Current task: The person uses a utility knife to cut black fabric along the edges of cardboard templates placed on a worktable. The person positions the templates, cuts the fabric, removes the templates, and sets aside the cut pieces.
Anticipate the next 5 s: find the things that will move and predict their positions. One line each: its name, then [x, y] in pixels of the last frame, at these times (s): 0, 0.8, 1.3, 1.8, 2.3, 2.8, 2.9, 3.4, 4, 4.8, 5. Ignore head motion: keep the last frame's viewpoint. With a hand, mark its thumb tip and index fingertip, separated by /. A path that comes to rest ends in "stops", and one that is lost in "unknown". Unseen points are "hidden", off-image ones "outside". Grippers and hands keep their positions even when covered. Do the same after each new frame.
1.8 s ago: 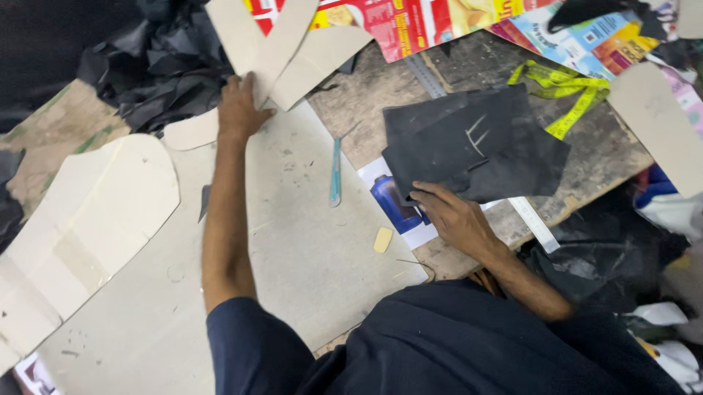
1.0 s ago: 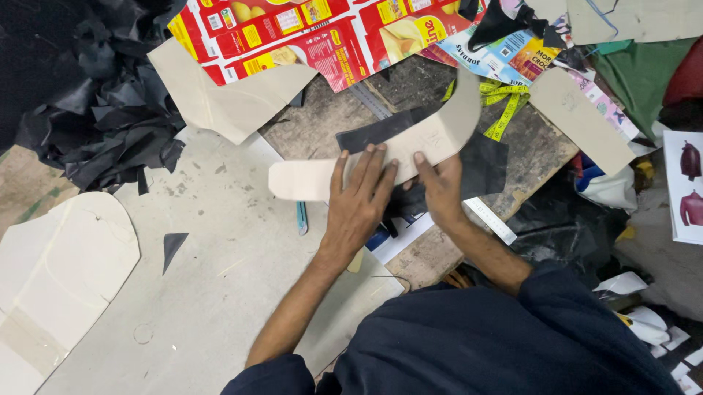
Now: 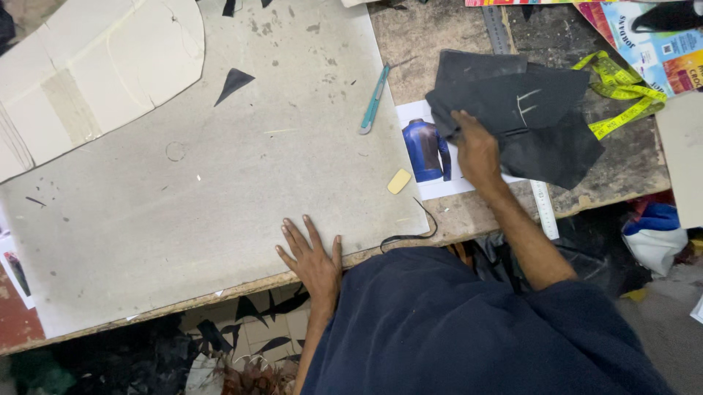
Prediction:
large black leather hide: hidden outside outside outside [36, 206] [211, 118] [159, 116] [246, 196] [231, 197] [148, 75] [221, 106]
left hand: [337, 236]/[304, 217] [336, 260]/[337, 246] [272, 275]/[268, 271] [49, 252]/[21, 251] [40, 198]/[51, 166] outside outside [62, 244]/[24, 244] [57, 216]/[53, 217] outside outside
right hand: [465, 128]/[467, 111] [326, 232]/[312, 222] [265, 252]/[248, 254] [228, 242]/[217, 243] [198, 247]/[189, 223] [214, 161]/[221, 94] [262, 179]/[265, 126] [369, 236]/[393, 212] [375, 230]/[384, 232] [462, 74]/[445, 59] unknown

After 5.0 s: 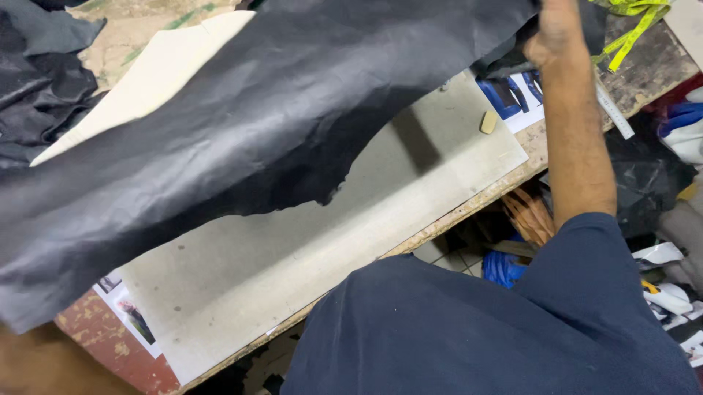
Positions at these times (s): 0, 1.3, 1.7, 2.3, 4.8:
large black leather hide: [269, 126] [302, 183] [295, 183] [307, 181] [300, 186]
left hand: [15, 251]/[36, 253] [159, 284]/[153, 285] [158, 289]/[154, 289] [247, 249]/[205, 227] [84, 264]/[54, 259]

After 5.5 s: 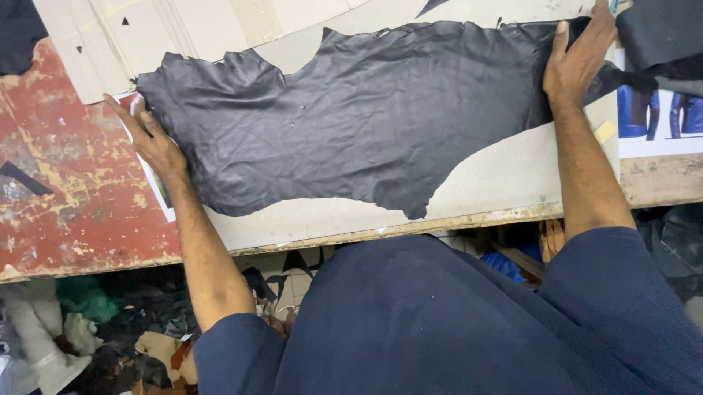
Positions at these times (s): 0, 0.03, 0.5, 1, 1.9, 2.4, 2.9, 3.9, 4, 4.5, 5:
black leather panel with chalk mark: [666, 31] [666, 31] [666, 31] [666, 31] [666, 31] [666, 31] [666, 31] [666, 31] [666, 31] [666, 31] [682, 24]
left hand: [136, 103]/[92, 86] [137, 103]/[92, 86] [412, 178]/[395, 174] outside [442, 196]/[430, 179] [483, 187]/[476, 177] [518, 200]/[512, 190] [502, 188]/[495, 179] stops
right hand: [561, 16]/outside [561, 15]/outside [560, 24]/outside [532, 57]/[541, 29] [639, 87]/[659, 57] [591, 99]/[602, 79] [582, 114]/[592, 88] [574, 107]/[574, 98] [576, 107]/[574, 98] [585, 100]/[626, 62] [617, 84]/[644, 56]

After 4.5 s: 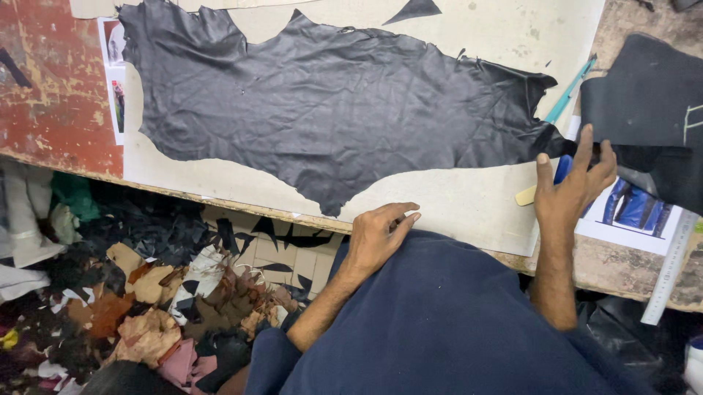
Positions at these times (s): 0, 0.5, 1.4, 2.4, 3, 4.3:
black leather panel with chalk mark: [650, 110] [652, 113] [431, 171] [377, 177] [410, 142] [413, 137]
left hand: [416, 217]/[415, 207] [413, 219]/[412, 209] [359, 179]/[384, 159] [347, 196]/[341, 185] [296, 169]/[268, 152] [293, 165]/[285, 152]
right hand: [537, 159]/[585, 134] [574, 153]/[605, 133] [454, 216]/[443, 208] [399, 234]/[392, 204] [498, 115]/[513, 86] [453, 176]/[474, 145]

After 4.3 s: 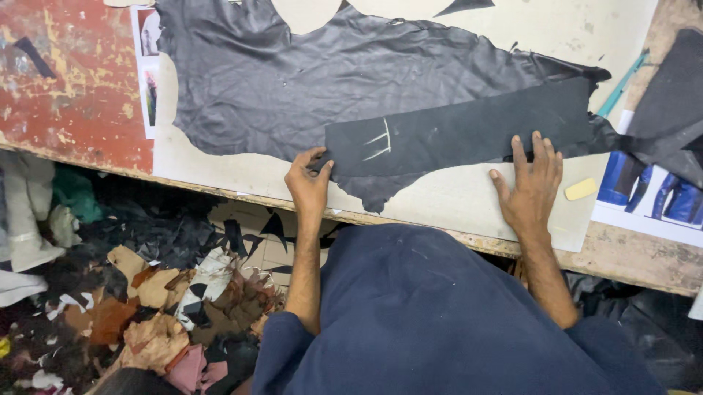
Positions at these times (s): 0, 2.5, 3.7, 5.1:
black leather panel with chalk mark: [461, 132] [460, 89] [460, 89] outside
left hand: [330, 161]/[322, 147] outside outside [509, 243]/[511, 234]
right hand: [493, 173]/[516, 141] [507, 166]/[532, 143] [505, 166]/[527, 141] outside

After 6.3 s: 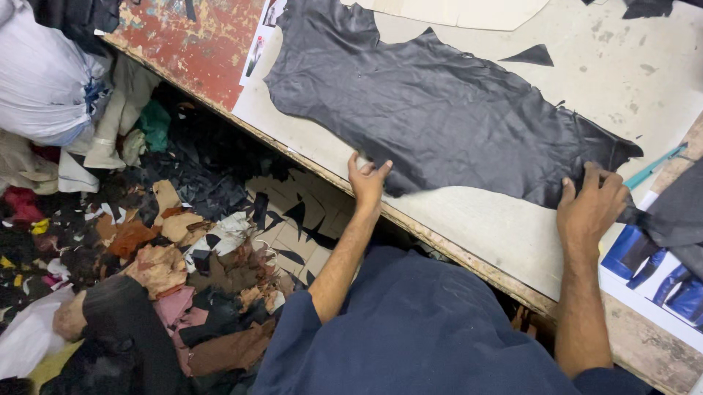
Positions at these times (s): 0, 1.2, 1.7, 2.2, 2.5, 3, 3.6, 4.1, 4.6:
large black leather hide: [439, 121] [444, 163] [461, 120] [483, 68] [458, 99] [496, 62] [472, 65] [447, 116] [444, 124]
left hand: [389, 162]/[359, 149] [360, 116]/[356, 107] unknown
right hand: [564, 187]/[586, 170] [413, 219]/[410, 220] unknown

